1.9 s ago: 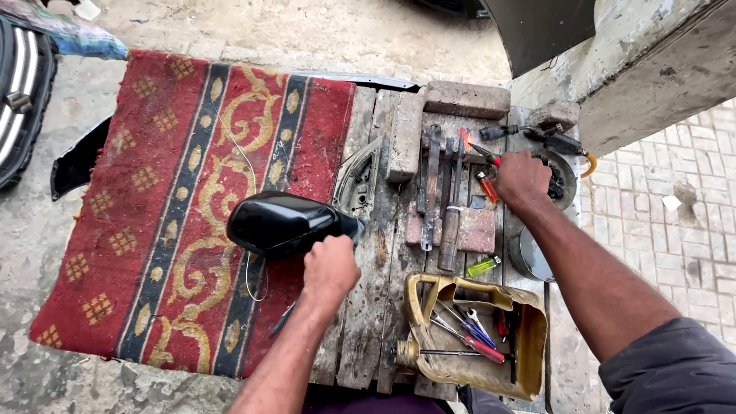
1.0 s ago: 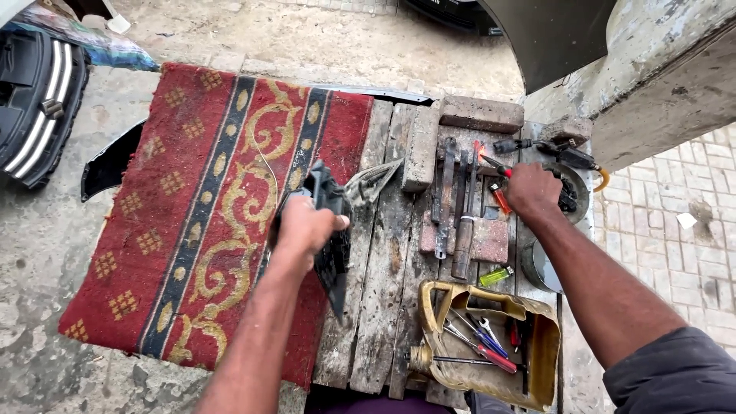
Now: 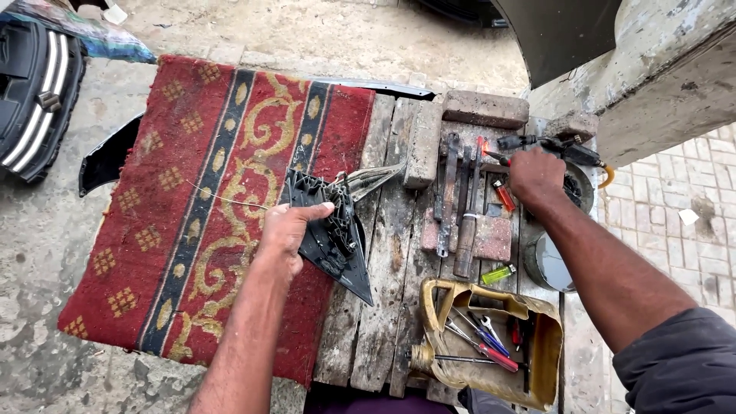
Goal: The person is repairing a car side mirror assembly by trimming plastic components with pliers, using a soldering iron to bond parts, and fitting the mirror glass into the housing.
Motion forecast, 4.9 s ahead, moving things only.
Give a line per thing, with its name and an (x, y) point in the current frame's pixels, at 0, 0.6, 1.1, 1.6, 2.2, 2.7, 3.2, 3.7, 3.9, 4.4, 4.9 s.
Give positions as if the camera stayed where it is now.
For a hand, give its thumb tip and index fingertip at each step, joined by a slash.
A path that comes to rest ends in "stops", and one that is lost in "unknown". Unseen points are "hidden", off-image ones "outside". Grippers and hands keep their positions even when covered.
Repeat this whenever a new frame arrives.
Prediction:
black car side mirror assembly: (331, 233) (333, 235) (344, 244) (346, 243) (348, 243) (348, 244) (347, 245) (339, 246) (312, 238) (293, 260) (309, 261)
red-handled needle-nose pliers: (505, 160) (500, 155) (500, 153) (504, 151) (499, 189) (495, 187) (495, 188) (510, 184) (453, 188) (354, 269) (343, 306)
left hand: (314, 216)/(301, 211) (320, 218)/(309, 211) (344, 221)/(332, 215) (345, 221)/(333, 215) (338, 221)/(326, 216) (344, 222)/(331, 217) (341, 224)/(329, 217) (313, 233)/(305, 226) (298, 231)/(289, 224) (279, 264)/(275, 251) (285, 271)/(278, 258)
right hand: (519, 171)/(521, 173) (516, 167)/(521, 166) (516, 163)/(520, 163) (519, 164)/(522, 166) (511, 199)/(522, 200) (510, 197)/(517, 199) (503, 200)/(513, 205) (498, 191)/(525, 202) (444, 193)/(460, 202) (352, 281)/(366, 291) (333, 309)/(357, 336)

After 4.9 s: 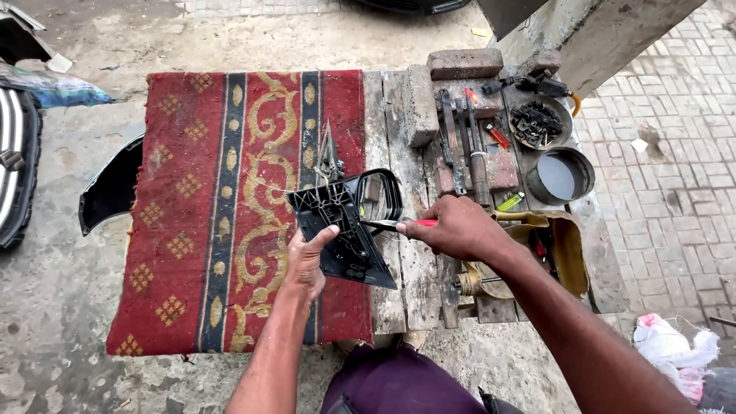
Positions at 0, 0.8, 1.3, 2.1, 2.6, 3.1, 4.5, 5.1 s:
red-handled needle-nose pliers: (405, 227) (438, 244) (427, 258) (420, 257) (422, 256) (420, 253) (418, 250) (427, 254)
left hand: (327, 235)/(316, 227) (342, 252)/(321, 238) (345, 257)/(325, 243) (352, 258)/(331, 241) (351, 259)/(333, 243) (346, 263)/(332, 249) (337, 259)/(323, 244) (346, 255)/(329, 238)
right hand: (398, 229)/(422, 251) (434, 250)/(455, 270) (421, 257)/(440, 276) (410, 258)/(430, 274) (412, 260)/(428, 271) (411, 256)/(426, 265) (427, 262)/(430, 261) (441, 264)/(439, 266)

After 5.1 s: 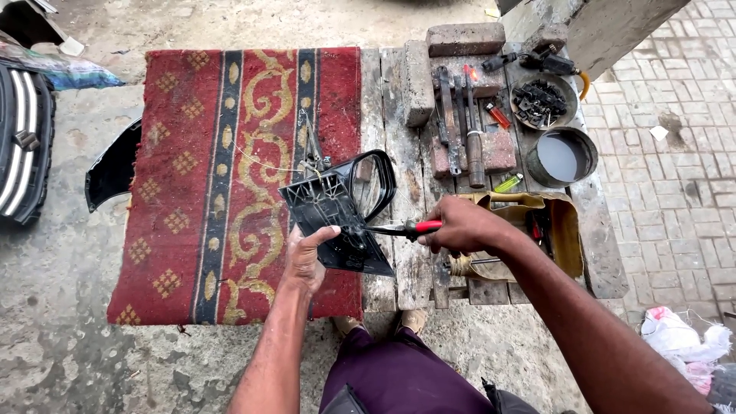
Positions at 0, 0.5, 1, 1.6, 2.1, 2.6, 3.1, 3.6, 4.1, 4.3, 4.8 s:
red-handled needle-nose pliers: (413, 231) (408, 231) (404, 228) (404, 228) (404, 229) (428, 216) (408, 232) (411, 245) stops
left hand: (335, 232)/(320, 215) (336, 232)/(319, 217) (335, 232)/(318, 216) (331, 231)/(315, 215) (332, 230)/(315, 214) (325, 239)/(310, 226) (329, 239)/(312, 224) (328, 242)/(310, 228) (347, 223)/(294, 231) (354, 218)/(300, 226) (333, 239)/(315, 226)
right hand: (428, 241)/(427, 244) (421, 241)/(421, 245) (416, 240)/(420, 246) (414, 238)/(422, 246) (413, 239)/(421, 247) (433, 230)/(430, 238) (402, 254)/(412, 242) (526, 168)/(553, 163) (530, 166)/(551, 167) (527, 165)/(545, 169) (511, 163)/(519, 157)

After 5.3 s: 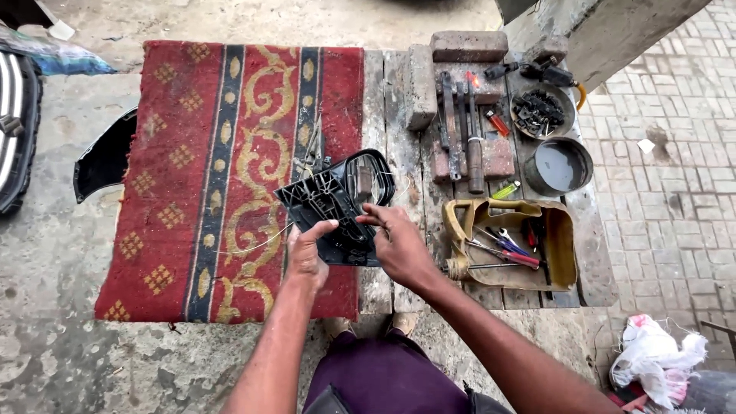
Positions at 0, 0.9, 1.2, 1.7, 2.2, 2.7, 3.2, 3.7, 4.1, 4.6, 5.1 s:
left hand: (330, 237)/(315, 225) (326, 232)/(310, 222) (329, 227)/(313, 216) (331, 218)/(314, 207) (327, 225)/(311, 216) (328, 228)/(313, 218) (338, 214)/(319, 201) (335, 218)/(316, 205) stops
right hand: (377, 234)/(358, 209) (388, 245)/(365, 207) (396, 256)/(359, 216) (384, 248)/(364, 202) (388, 234)/(365, 198) (387, 247)/(357, 202) (381, 256)/(359, 199) (379, 264)/(359, 203) (384, 249)/(373, 189) (381, 252)/(377, 194) (375, 265)/(362, 206)

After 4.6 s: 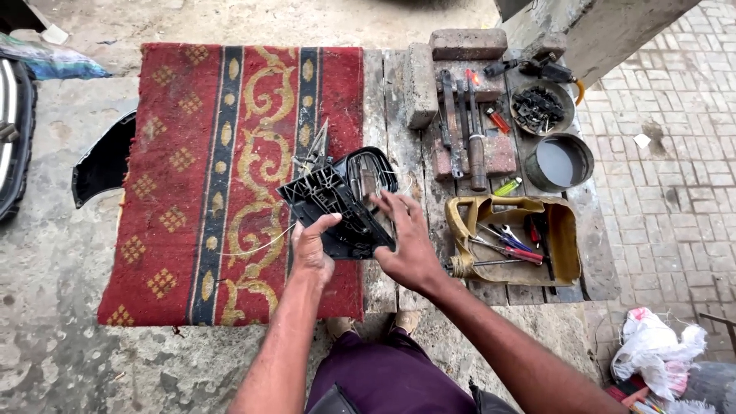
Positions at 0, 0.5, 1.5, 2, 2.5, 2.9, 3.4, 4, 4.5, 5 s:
black car side mirror assembly: (342, 204) (340, 202) (340, 202) (341, 200) (340, 193) (342, 191) (340, 200) (337, 199) (339, 182) (357, 167)
red-handled needle-nose pliers: hidden hidden hidden hidden hidden hidden (405, 244) (407, 233) (451, 195) (484, 137)
left hand: (338, 225)/(321, 212) (340, 221)/(322, 211) (332, 230)/(316, 220) (340, 217)/(323, 208) (339, 211)/(320, 205) (347, 198)/(326, 190) (327, 231)/(313, 217) (329, 218)/(316, 201) (326, 190)/(313, 177) (349, 165)/(332, 158)
right hand: (387, 252)/(382, 194) (382, 265)/(366, 206) (389, 251)/(376, 199) (390, 255)/(373, 195) (389, 251)/(368, 197) (391, 244)/(366, 194) (410, 237)/(410, 211) (400, 250)/(416, 239) (451, 204)/(453, 199) (489, 156)/(482, 139)

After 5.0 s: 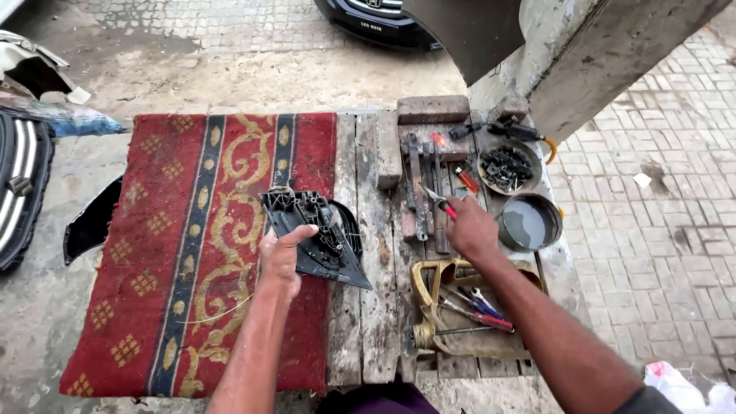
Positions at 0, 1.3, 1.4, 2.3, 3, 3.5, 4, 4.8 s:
black car side mirror assembly: (315, 237) (329, 211) stops
red-handled needle-nose pliers: (444, 205) (467, 158) (465, 158) (461, 146) (451, 141) (451, 141) (451, 141) (459, 147)
left hand: (306, 236)/(291, 228) (329, 208)/(308, 207) (330, 209)/(307, 208) (333, 202)/(313, 202) (336, 202)/(317, 200) stops
right hand: (451, 222)/(445, 204) (477, 180)/(472, 160) (477, 176)/(470, 160) (478, 158)/(467, 150) (467, 153)/(463, 146) (464, 150)/(465, 151) (463, 150)/(467, 152) (463, 158)/(463, 152)

